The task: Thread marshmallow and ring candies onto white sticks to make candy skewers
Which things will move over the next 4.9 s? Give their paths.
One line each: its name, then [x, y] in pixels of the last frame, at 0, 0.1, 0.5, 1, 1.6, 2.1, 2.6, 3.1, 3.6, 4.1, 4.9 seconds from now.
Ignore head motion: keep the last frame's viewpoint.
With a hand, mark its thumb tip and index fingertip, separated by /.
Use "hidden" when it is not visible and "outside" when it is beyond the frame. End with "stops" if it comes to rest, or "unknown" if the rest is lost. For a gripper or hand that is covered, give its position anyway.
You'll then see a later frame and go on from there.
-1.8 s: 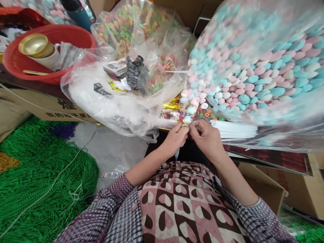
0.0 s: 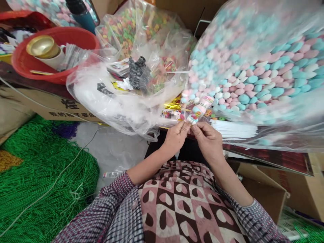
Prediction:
wrapped marshmallow skewer: [198, 111] [198, 110] [190, 127] [180, 141] [197, 128] [254, 172] hidden hidden hidden hidden hidden
gold twist tie: [190, 125] [188, 124] [190, 130] [193, 138] [198, 149] hidden hidden hidden hidden hidden hidden
clear printed candy wrapper: hidden hidden hidden hidden [172, 116] [172, 116] [172, 116] [183, 120] [199, 135] [200, 137] [202, 139]
left hand: [191, 123]/[188, 132] [189, 123]/[187, 133] [182, 111]/[200, 120] [183, 113]/[191, 138] [198, 132]/[196, 135] [188, 127]/[193, 124] [173, 113]/[171, 111] [192, 119]/[191, 120] [213, 129]/[215, 131] [218, 139]/[213, 136] [210, 136]/[200, 141]
right hand: [193, 126]/[190, 127] [193, 126]/[190, 129] [199, 130]/[198, 136] [198, 135]/[195, 140] [200, 144]/[198, 147] [259, 175]/[259, 177] unknown

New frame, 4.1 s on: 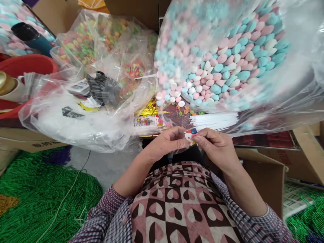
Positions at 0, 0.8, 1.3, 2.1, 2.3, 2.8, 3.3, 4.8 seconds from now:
clear printed candy wrapper: [185, 137] [188, 138] [188, 137] [187, 133] [186, 135] [188, 139] [180, 132] [175, 130]
left hand: [192, 142]/[190, 138] [186, 139]/[180, 145] [186, 138]/[179, 147] [179, 132]/[172, 141] [180, 134]/[174, 143] [183, 138]/[178, 144] [179, 132]/[174, 141] [167, 131]/[165, 139]
right hand: [193, 135]/[196, 142] [191, 138]/[191, 139] [194, 137]/[193, 139] [213, 136]/[207, 134] [209, 138]/[204, 134] [197, 145]/[191, 140] [240, 140]/[235, 137] [254, 160]/[247, 155]

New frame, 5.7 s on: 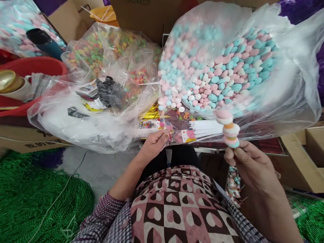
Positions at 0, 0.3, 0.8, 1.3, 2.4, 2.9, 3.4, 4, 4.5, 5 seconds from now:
clear printed candy wrapper: [179, 136] [160, 116] [177, 117] [169, 116] [165, 132] [164, 134] [162, 135] [167, 138] [167, 137] [170, 139]
marshmallow and ring candy skewer: [230, 129] [200, 136] [180, 144] [187, 139] [186, 111] [202, 126] [197, 135] [200, 137] [202, 135] [209, 132]
left hand: [169, 134]/[168, 142] [156, 122]/[157, 125] [173, 125]/[174, 130] [163, 126]/[166, 129] [157, 130]/[158, 140] [152, 131]/[156, 141] [151, 132]/[154, 142] [156, 135]/[156, 143] [156, 134]/[155, 143] [161, 135]/[159, 144]
right hand: [233, 149]/[228, 147] [215, 149]/[212, 150] [193, 156]/[188, 156] [195, 150]/[193, 152] [190, 131]/[190, 139] [209, 142]/[204, 144] [210, 143]/[206, 138] [224, 142]/[216, 139] [225, 142]/[220, 138] [226, 143]/[223, 139]

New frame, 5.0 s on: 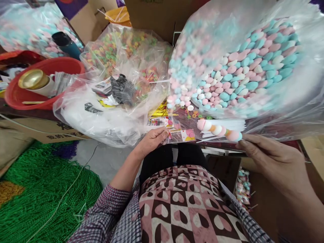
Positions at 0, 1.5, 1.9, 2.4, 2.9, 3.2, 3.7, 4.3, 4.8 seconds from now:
clear printed candy wrapper: [179, 136] [179, 131] [178, 131] [181, 138] [178, 132] [179, 130] [185, 118] [177, 107] [177, 109]
marshmallow and ring candy skewer: [219, 130] [207, 125] [212, 134] [208, 139] [200, 140] [192, 139] [194, 134] [188, 132] [185, 133]
left hand: [169, 132]/[167, 140] [170, 129]/[170, 134] [170, 130]/[171, 134] [176, 133]/[175, 137] [177, 130]/[176, 133] [181, 125]/[180, 125] [191, 114]/[178, 94] [191, 112]/[191, 111] [195, 121]/[191, 123]
right hand: [238, 143]/[235, 138] [220, 139]/[216, 147] [233, 147]/[230, 148] [234, 146]/[229, 146] [219, 149]/[215, 149] [207, 151]/[206, 151] [203, 149]/[202, 148] [194, 147]/[190, 147] [191, 147]/[187, 149]

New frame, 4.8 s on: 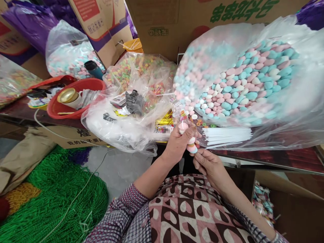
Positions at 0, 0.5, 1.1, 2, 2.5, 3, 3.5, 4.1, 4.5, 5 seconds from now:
clear printed candy wrapper: [181, 117] [172, 117] [171, 118] [170, 122] [170, 131] [171, 128] [170, 133] [173, 131] [176, 126] [177, 129]
marshmallow and ring candy skewer: [189, 138] [185, 134] [181, 136] [182, 136] [181, 141] [177, 136] [176, 137] [178, 137] [180, 133] [181, 133]
left hand: [197, 127]/[194, 130] [181, 117]/[185, 120] [182, 120]/[185, 127] [177, 126]/[180, 113] [179, 125]/[180, 129] [180, 124]/[180, 132] [173, 121]/[177, 125] [182, 129]/[186, 135] [189, 136]/[192, 137] [193, 138]/[194, 143]

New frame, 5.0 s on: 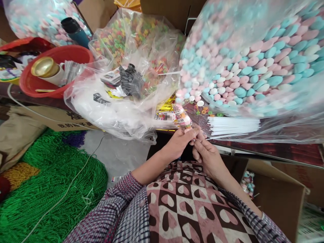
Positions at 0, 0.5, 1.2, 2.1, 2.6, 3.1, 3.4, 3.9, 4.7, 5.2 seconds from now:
clear printed candy wrapper: [182, 117] [177, 121] [192, 114] [190, 117] [181, 121] [180, 123] [182, 125] [172, 118] [188, 112] [189, 113]
marshmallow and ring candy skewer: [184, 122] [180, 124] [193, 116] [191, 119] [183, 123] [181, 124] [182, 125] [173, 119] [189, 113] [189, 114]
left hand: [199, 127]/[199, 133] [186, 113]/[187, 115] unknown
right hand: [194, 141]/[192, 146] [193, 143]/[190, 145] [198, 139]/[194, 139] [198, 136]/[194, 142] [203, 139]/[200, 135] [200, 136]/[197, 136] [202, 135]/[201, 143] [208, 139]/[205, 141] [199, 144]/[193, 142] [196, 142]/[191, 144]

